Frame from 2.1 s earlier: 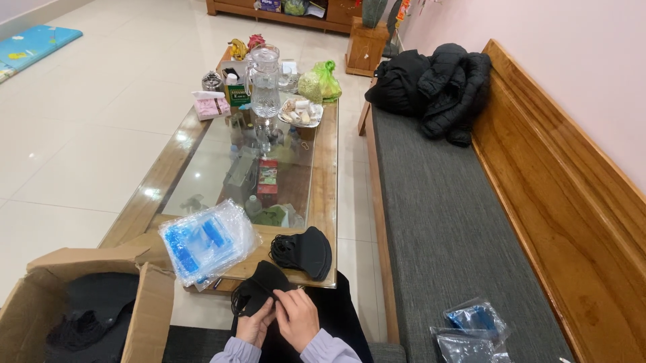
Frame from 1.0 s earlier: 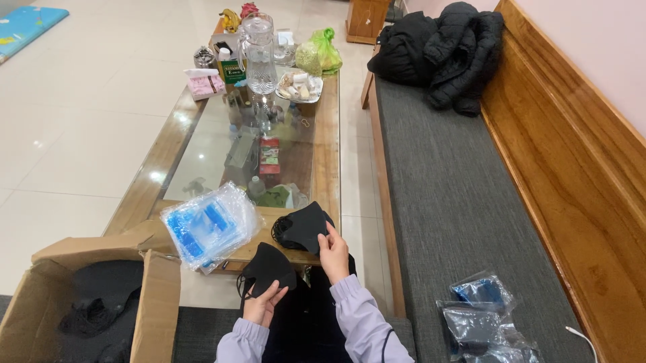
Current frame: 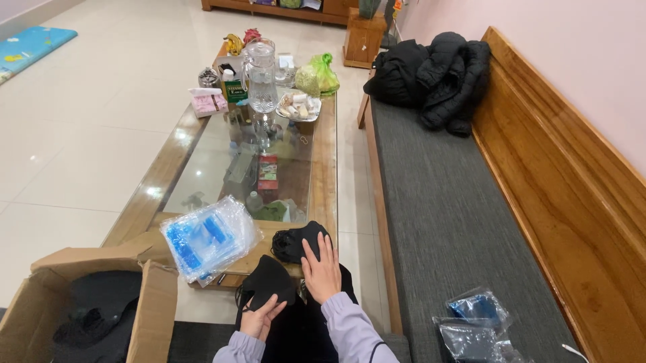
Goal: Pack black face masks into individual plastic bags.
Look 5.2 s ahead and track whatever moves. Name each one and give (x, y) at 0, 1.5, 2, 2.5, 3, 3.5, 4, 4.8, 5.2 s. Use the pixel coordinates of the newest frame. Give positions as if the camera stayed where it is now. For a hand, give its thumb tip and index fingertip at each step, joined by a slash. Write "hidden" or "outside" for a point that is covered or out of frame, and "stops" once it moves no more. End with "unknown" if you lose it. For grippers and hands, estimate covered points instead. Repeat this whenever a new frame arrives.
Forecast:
black face mask: (268, 281) (266, 281) (266, 275) (272, 277) (303, 239) stops
right hand: (303, 258)/(303, 239) (289, 280)/(279, 260) (279, 291)/(274, 283) (294, 269)/(282, 264) (317, 249)/(326, 236) (305, 254)/(308, 235) stops

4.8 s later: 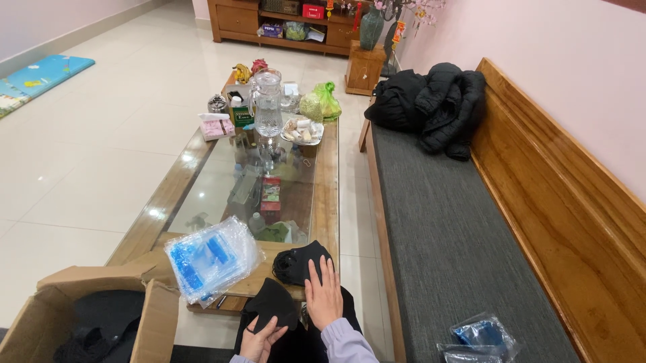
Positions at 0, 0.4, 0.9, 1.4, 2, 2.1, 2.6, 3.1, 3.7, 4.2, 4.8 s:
black face mask: (274, 302) (273, 303) (273, 303) (274, 304) (270, 303) (266, 305) (300, 257) (306, 262) hidden hidden hidden
left hand: (277, 316)/(271, 314) (277, 316)/(271, 313) (276, 316)/(274, 309) (278, 317)/(273, 315) (277, 316)/(276, 310) (276, 315)/(275, 309) (276, 315)/(277, 307) (275, 316)/(278, 308) (275, 317)/(279, 308) (281, 298)/(282, 287) (293, 279)/(308, 254)
right hand: (306, 280)/(310, 259) (306, 280)/(309, 260) (306, 281)/(310, 260) (307, 280)/(310, 260) (284, 310)/(284, 298) (284, 311)/(284, 302) (308, 264)/(314, 261) (320, 269)/(327, 259) (315, 272)/(331, 265) (309, 277)/(326, 262) (308, 282)/(317, 264)

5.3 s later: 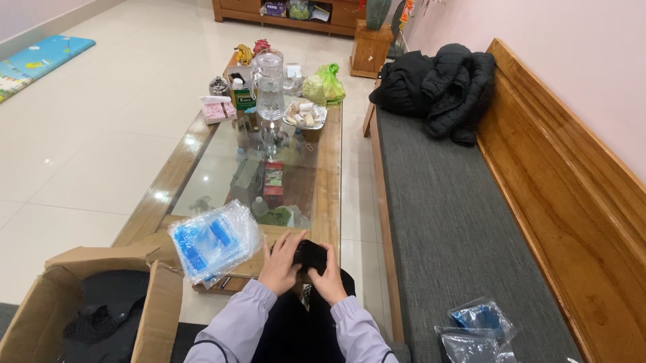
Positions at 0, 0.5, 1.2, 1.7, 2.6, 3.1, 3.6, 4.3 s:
stack of black face masks: (306, 254) (306, 253) (307, 253) (308, 255) (294, 280) (285, 284) (287, 282) (310, 253)
left hand: (296, 266)/(305, 232) (299, 266)/(305, 234) (296, 266)/(307, 235) (296, 269)/(309, 237) (290, 272)/(262, 256) (284, 276)/(277, 260) (276, 270)/(276, 261) (245, 255)/(226, 238)
right hand: (312, 269)/(319, 245) (313, 267)/(313, 249) (316, 265)/(316, 244) (316, 268)/(318, 246) (299, 292)/(301, 269) (294, 292)/(300, 274) (289, 290)/(291, 271) (313, 258)/(322, 249)

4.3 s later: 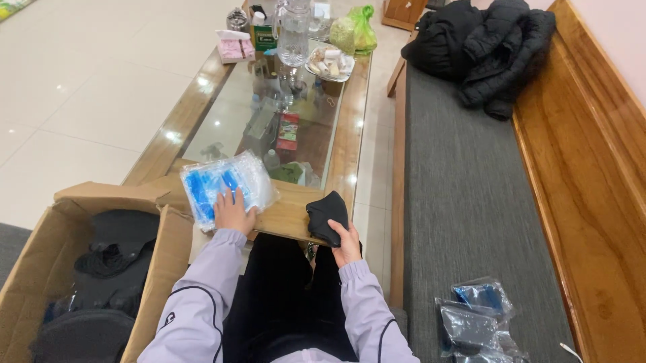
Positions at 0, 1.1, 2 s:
clear plastic bag with blue print: (226, 189) (225, 190) (284, 211)
left hand: (256, 208)/(239, 189) (247, 205)/(250, 194) (305, 225)/(295, 220)

